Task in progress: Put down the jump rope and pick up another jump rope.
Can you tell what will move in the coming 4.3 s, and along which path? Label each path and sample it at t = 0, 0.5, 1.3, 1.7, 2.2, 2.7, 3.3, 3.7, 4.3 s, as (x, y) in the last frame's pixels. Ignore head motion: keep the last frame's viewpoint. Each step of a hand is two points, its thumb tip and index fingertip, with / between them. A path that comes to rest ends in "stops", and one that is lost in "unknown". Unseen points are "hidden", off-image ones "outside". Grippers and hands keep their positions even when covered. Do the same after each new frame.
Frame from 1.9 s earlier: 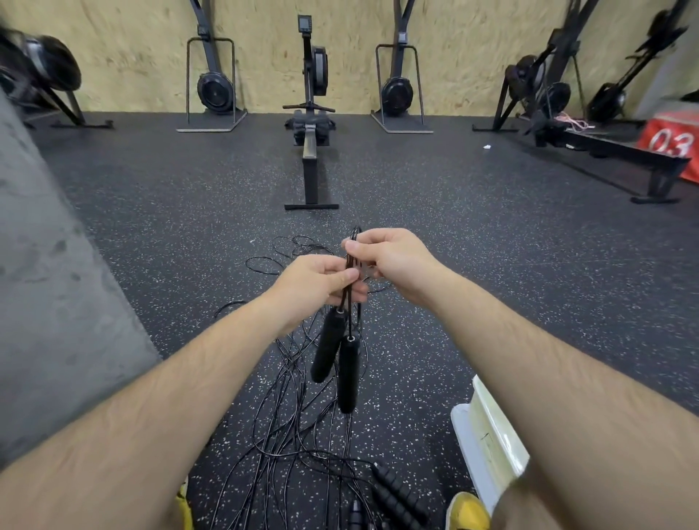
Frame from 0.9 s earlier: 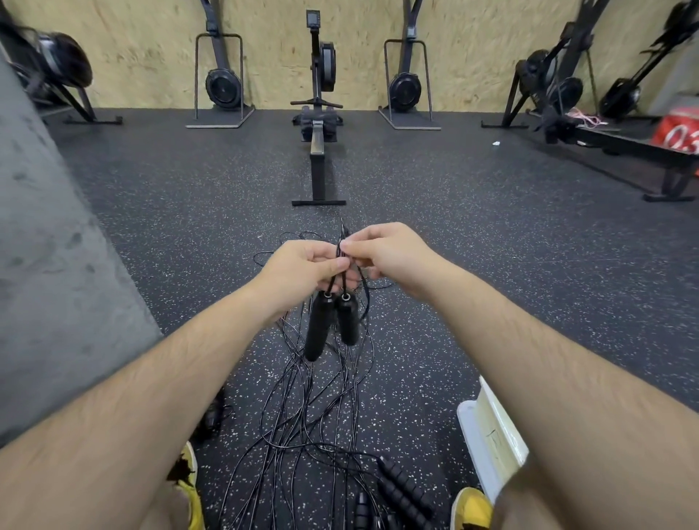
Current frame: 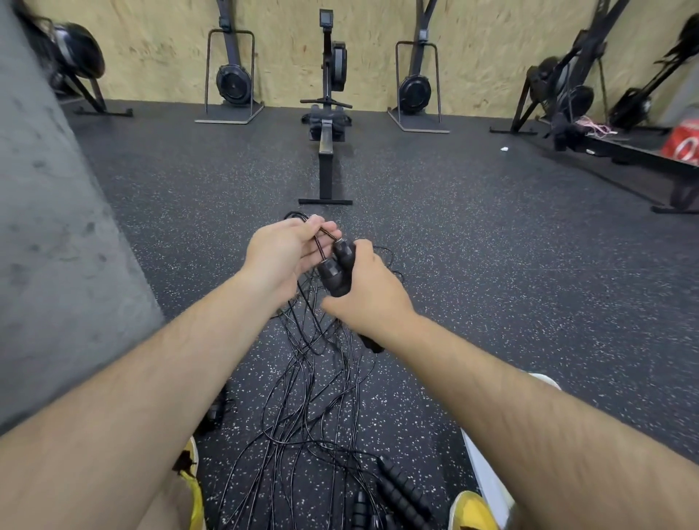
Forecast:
black jump rope with foam handles: (344, 286) (336, 277) (339, 256) (343, 257) (322, 230) (303, 236) (315, 242) (318, 233) (314, 244)
left hand: (318, 219)/(324, 224) (333, 298)/(342, 258) (320, 271)/(318, 231) (321, 273)/(319, 243) (309, 257)/(299, 217) (310, 266)/(289, 218) (316, 269)/(293, 227) (346, 255)/(297, 224) (333, 270)/(289, 233)
right hand: (325, 299)/(350, 257) (338, 300)/(343, 267) (348, 281)/(354, 238) (354, 271)/(367, 252) (296, 310)/(319, 263) (287, 283)/(292, 288) (337, 205)/(349, 238) (339, 200)/(355, 229) (339, 250)/(366, 251)

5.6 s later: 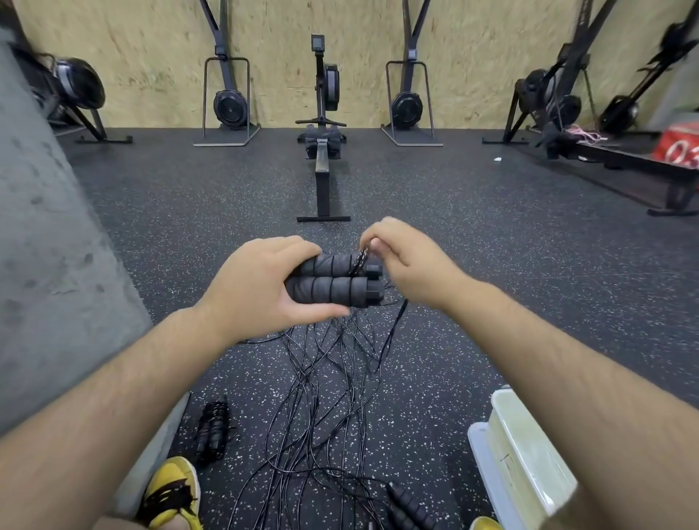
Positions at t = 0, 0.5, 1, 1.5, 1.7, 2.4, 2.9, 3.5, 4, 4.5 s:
black jump rope with foam handles: (325, 280) (303, 250) (315, 279) (351, 291) (352, 271) (313, 259) (319, 285) (349, 279) (315, 253) (314, 267)
left hand: (345, 308)/(315, 270) (323, 274)/(278, 248) (330, 303)/(288, 271) (359, 316)/(337, 272) (364, 296)/(332, 252) (321, 279)/(286, 251) (328, 306)/(298, 277) (362, 305)/(332, 264) (328, 278)/(288, 247) (327, 295)/(293, 262)
right hand: (373, 243)/(366, 252) (321, 292)/(330, 315) (348, 264)/(359, 265) (376, 246)/(379, 265) (388, 277)/(373, 274) (336, 300)/(354, 321) (349, 269)/(357, 269) (368, 280)/(354, 280) (334, 292)/(339, 309) (344, 288)/(355, 296)

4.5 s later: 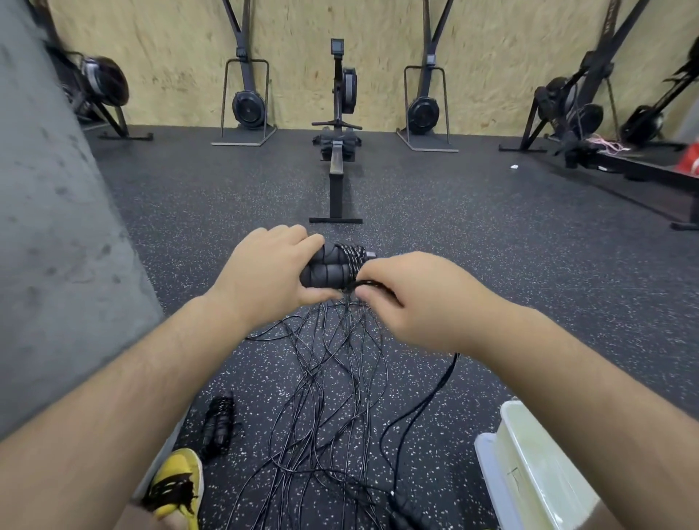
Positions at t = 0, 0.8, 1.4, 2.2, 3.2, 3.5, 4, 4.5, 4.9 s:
black jump rope with foam handles: (328, 267) (375, 302) (356, 256) (321, 234) (382, 304) (354, 256) (336, 264) (374, 314) (388, 288)
left hand: (340, 296)/(307, 261) (386, 336)/(368, 281) (368, 280)/(339, 223) (328, 259)/(294, 227) (387, 338)/(375, 293) (366, 286)/(339, 253) (342, 296)/(316, 257) (374, 349)/(359, 295) (383, 336)/(378, 271)
right hand: (357, 288)/(368, 298) (383, 292)/(372, 288) (366, 232)/(355, 259) (340, 286)/(347, 299) (396, 291)/(385, 296) (348, 303)/(341, 316) (359, 299)/(372, 318) (381, 273)/(379, 277) (393, 295)/(378, 296)

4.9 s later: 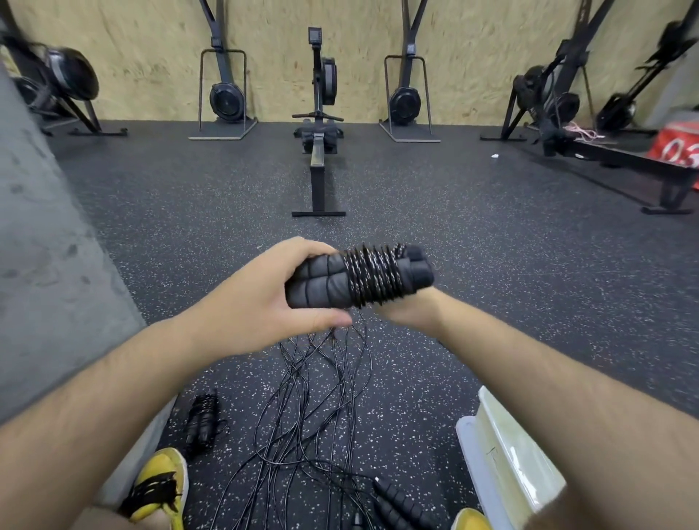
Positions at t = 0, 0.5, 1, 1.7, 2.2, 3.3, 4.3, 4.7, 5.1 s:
black jump rope with foam handles: (355, 278) (311, 255) (322, 285) (362, 267) (300, 212) (294, 218) (296, 222) (294, 217) (295, 210)
left hand: (346, 324)/(343, 260) (310, 297)/(297, 242) (323, 325)/(309, 275) (361, 318)/(340, 248) (305, 238)/(288, 220) (283, 209)/(302, 190) (289, 248)/(305, 192) (289, 251)/(304, 189) (297, 247)/(302, 177)
right hand: (363, 285)/(348, 286) (315, 293)/(321, 316) (331, 260)/(337, 266) (349, 298)/(355, 307) (299, 276)/(310, 286) (337, 231)/(326, 203) (328, 258)/(336, 264) (325, 247)/(321, 255) (314, 248)/(305, 238)

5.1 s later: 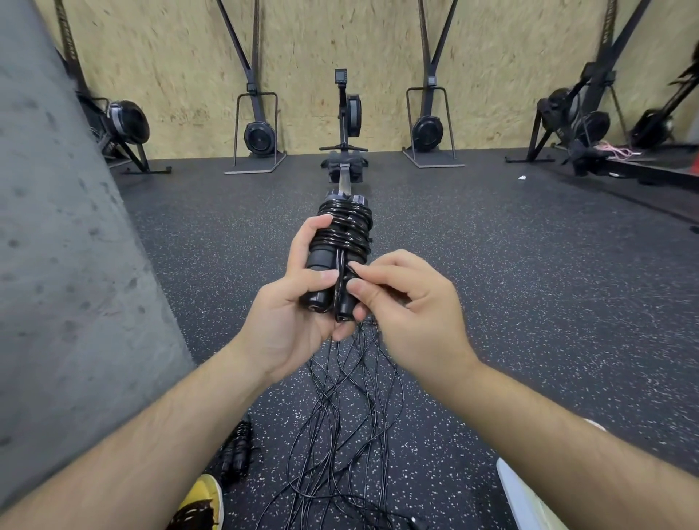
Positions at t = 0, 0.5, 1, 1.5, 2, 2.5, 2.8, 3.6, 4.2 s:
black jump rope with foam handles: (340, 251) (340, 250) (335, 248) (336, 246) (340, 244) (349, 247) (344, 246) (350, 261) (357, 269)
left hand: (342, 285)/(346, 222) (335, 288)/(345, 217) (333, 288)/(342, 216) (335, 291)/(342, 213) (343, 292)/(349, 217) (349, 298)/(359, 222) (344, 291)/(354, 220) (347, 306)/(361, 241) (351, 312)/(375, 246)
right hand: (357, 285)/(349, 277) (356, 274)/(350, 283) (353, 286)/(345, 293) (360, 288)/(345, 279) (354, 272)/(342, 285) (369, 290)/(356, 299) (377, 266)/(351, 274) (351, 278)/(336, 270) (365, 273)/(372, 271)

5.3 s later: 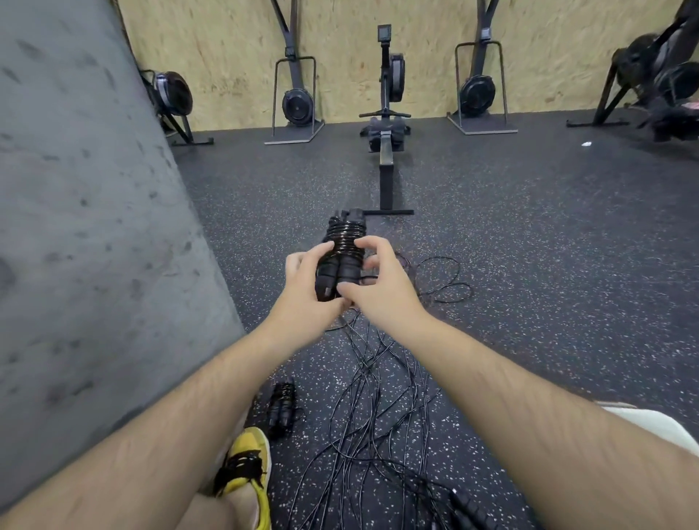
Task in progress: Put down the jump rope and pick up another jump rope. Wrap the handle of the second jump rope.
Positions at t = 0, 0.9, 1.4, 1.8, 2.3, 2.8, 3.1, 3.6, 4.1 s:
black jump rope with foam handles: (341, 254) (306, 384) (308, 402) stops
black jump rope with foam handles: (467, 511) (467, 511) (467, 511) (467, 511) (478, 519) (472, 518) (469, 514) (476, 529) outside
left hand: (345, 299)/(332, 244) (299, 403)/(301, 392) (340, 410)/(347, 410) (421, 473)/(422, 472) (442, 502)/(430, 507) (429, 500)/(427, 500) (444, 504)/(449, 512) (434, 469)/(439, 500) (405, 469)/(412, 466)
right hand: (342, 287)/(352, 244) (309, 399)/(312, 386) (348, 403)/(346, 405) (453, 478)/(447, 462) (462, 490)/(462, 486) (452, 520)/(458, 484) (452, 510)/(462, 487) (451, 504)/(459, 504) outside

